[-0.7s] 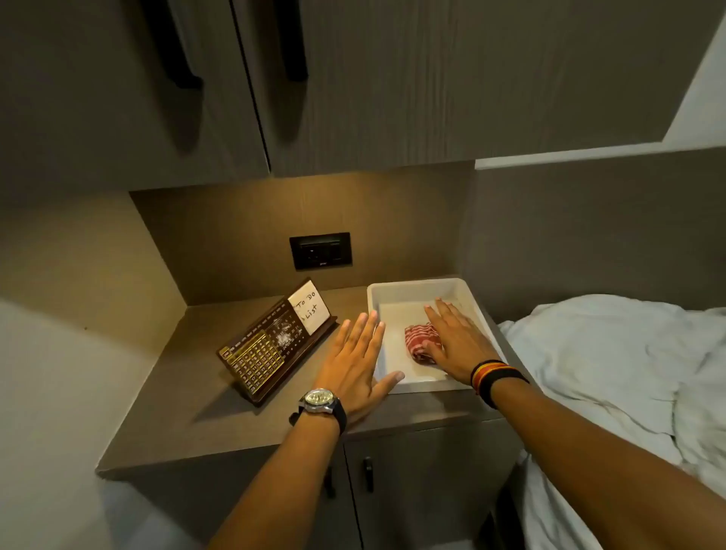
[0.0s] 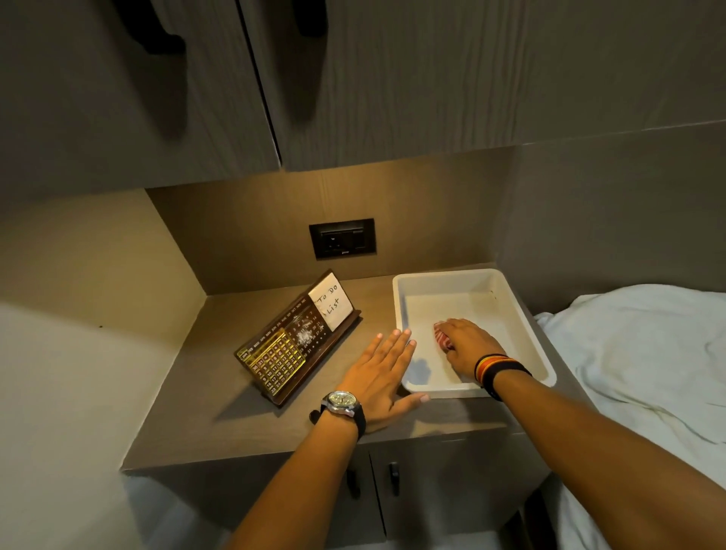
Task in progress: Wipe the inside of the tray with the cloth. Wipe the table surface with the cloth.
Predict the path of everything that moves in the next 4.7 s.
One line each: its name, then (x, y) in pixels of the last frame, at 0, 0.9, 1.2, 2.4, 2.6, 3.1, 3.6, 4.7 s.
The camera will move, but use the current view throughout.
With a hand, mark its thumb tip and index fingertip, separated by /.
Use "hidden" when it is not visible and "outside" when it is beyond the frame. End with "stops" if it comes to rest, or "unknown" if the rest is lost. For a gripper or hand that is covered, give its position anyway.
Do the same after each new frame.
red and white striped cloth: (444, 339) (316, 322) (323, 320) (303, 328) (314, 339) (331, 331) (334, 330) (303, 333)
wooden desk calendar with to-do note: (299, 337) (299, 337) (308, 340) (313, 337) stops
left hand: (424, 390)/(410, 335) (256, 385)/(276, 297) (280, 390)/(294, 303) (302, 393)/(294, 299) stops
right hand: (447, 345)/(441, 324) (317, 337)/(322, 305) (323, 335)/(333, 303) (305, 342)/(303, 310) (319, 341)/(316, 316) (335, 349)/(329, 321) (332, 361)/(329, 329) (309, 340)/(303, 308)

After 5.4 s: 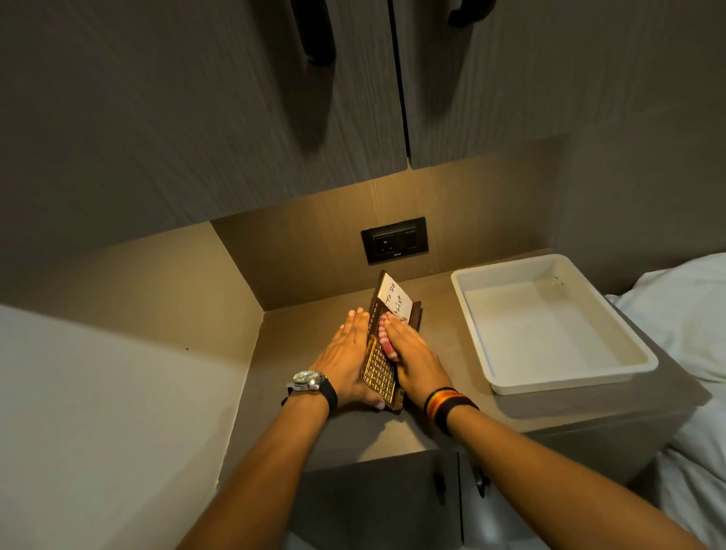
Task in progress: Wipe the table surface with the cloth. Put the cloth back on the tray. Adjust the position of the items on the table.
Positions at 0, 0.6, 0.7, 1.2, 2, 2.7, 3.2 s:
red and white striped cloth: (388, 338) (396, 380) (424, 334) (518, 310) (527, 323) stops
left hand: (391, 400)/(364, 306) (390, 400)/(365, 308) (392, 399)/(365, 307) (498, 357)/(465, 316) (450, 379)/(402, 355) (392, 369)/(342, 382) (319, 319)/(308, 333)
right hand: (387, 353)/(387, 315) (400, 378)/(391, 347) (424, 339)/(417, 311) (522, 316)/(512, 299) (425, 288)/(429, 268) (400, 276)/(396, 291) (432, 302)/(424, 313)

